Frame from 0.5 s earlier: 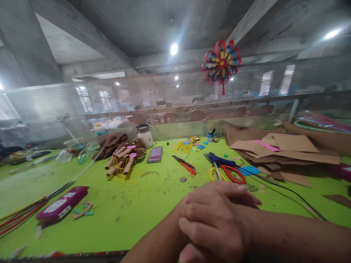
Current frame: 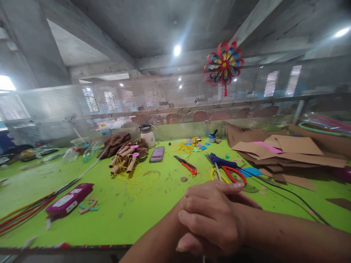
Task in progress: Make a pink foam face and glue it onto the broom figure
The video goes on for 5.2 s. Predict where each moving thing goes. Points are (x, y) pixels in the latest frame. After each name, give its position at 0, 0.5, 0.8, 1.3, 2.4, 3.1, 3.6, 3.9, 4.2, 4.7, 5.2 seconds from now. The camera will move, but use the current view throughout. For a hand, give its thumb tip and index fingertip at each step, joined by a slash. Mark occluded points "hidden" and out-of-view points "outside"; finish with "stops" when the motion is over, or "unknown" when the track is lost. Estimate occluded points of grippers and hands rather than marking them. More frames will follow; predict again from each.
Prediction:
right hand: (190, 212)/(191, 206) (210, 177)/(208, 184) (218, 153)/(218, 163) (216, 157)/(216, 165) (239, 150)/(234, 150) (228, 155)/(223, 152) (231, 156)/(226, 153) (227, 159)/(224, 155) (220, 161)/(223, 157) unknown

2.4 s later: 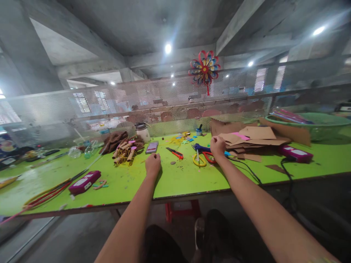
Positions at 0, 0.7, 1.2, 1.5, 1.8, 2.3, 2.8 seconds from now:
right hand: (214, 140)/(210, 140) (206, 144)/(203, 142) (208, 145)/(206, 143) (206, 147)/(205, 145) (202, 149)/(204, 147) unknown

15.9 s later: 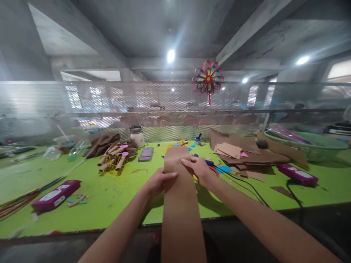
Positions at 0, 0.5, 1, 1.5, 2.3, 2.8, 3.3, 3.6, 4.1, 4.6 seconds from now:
long brown kraft paper strip: (180, 201) (177, 205) (177, 207) (184, 210) (182, 213) (183, 212) (185, 213) (188, 213) (189, 218) (191, 216)
left hand: (178, 176)/(181, 173) (170, 162)/(174, 161) (173, 167)/(176, 165) (176, 168)/(177, 166) (178, 172)/(178, 167) (176, 172)/(175, 168) (178, 169)/(180, 174) (180, 173)/(181, 176) (181, 173)/(179, 179) (182, 174)/(180, 181)
right hand: (180, 160)/(181, 162) (177, 185)/(180, 188) (177, 161)/(179, 162) (181, 169)/(179, 166) (182, 170)/(180, 167) (183, 170)/(181, 166) (183, 171)/(180, 171) (183, 172)/(180, 172) (190, 171)/(185, 169) (182, 172)/(185, 177)

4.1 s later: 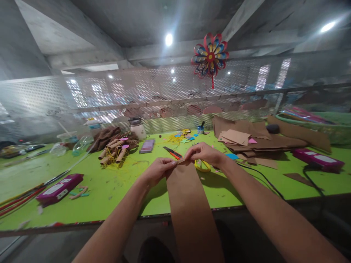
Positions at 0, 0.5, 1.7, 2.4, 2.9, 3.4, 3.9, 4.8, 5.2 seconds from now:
long brown kraft paper strip: (190, 208) (192, 207) (195, 207) (191, 207) (191, 207) (193, 203) (195, 202) (195, 202) (193, 200)
right hand: (190, 161)/(185, 159) (181, 162)/(185, 166) (181, 164)/(186, 166) (185, 163)/(188, 167) (182, 165)/(188, 169) (185, 160)/(192, 164) (188, 159)/(195, 164) (183, 162)/(189, 167) (182, 164)/(188, 167)

